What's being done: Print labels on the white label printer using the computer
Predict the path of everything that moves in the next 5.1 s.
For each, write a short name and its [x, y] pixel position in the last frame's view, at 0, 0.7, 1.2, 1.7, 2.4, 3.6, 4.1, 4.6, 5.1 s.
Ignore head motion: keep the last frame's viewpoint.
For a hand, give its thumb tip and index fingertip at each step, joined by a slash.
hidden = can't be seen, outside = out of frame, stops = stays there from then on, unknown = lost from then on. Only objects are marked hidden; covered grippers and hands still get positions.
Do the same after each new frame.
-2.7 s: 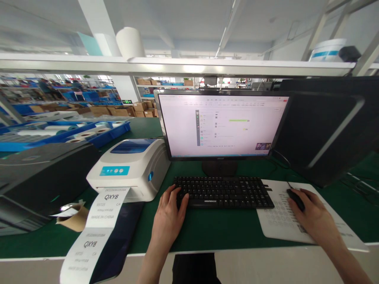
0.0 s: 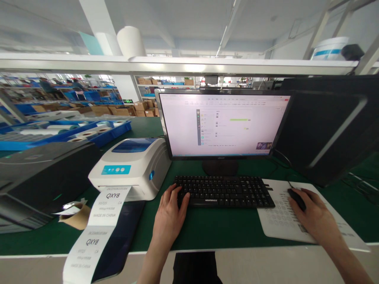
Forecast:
left hand: [187, 196]/[183, 188] [188, 197]/[182, 188] [187, 196]/[183, 188] [187, 197]/[183, 188] [196, 203]/[196, 194] [201, 202]/[202, 193] [207, 195]/[207, 187] [206, 196]/[205, 188] [203, 196]/[204, 190]
right hand: [292, 200]/[293, 190] [293, 201]/[293, 190] [293, 201]/[293, 190] [294, 201]/[296, 190] [215, 201]/[212, 194] [215, 196]/[211, 191] [219, 192]/[219, 186] [216, 192]/[215, 185] [216, 193]/[215, 186]

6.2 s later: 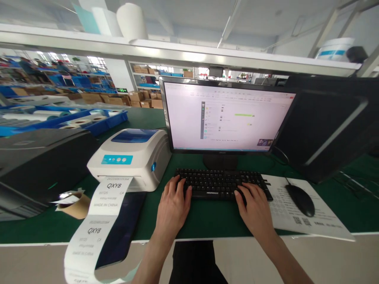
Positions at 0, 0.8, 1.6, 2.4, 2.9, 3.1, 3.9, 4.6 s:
right hand: [237, 193]/[239, 187] [288, 190]/[294, 181] [290, 194]/[292, 184] stops

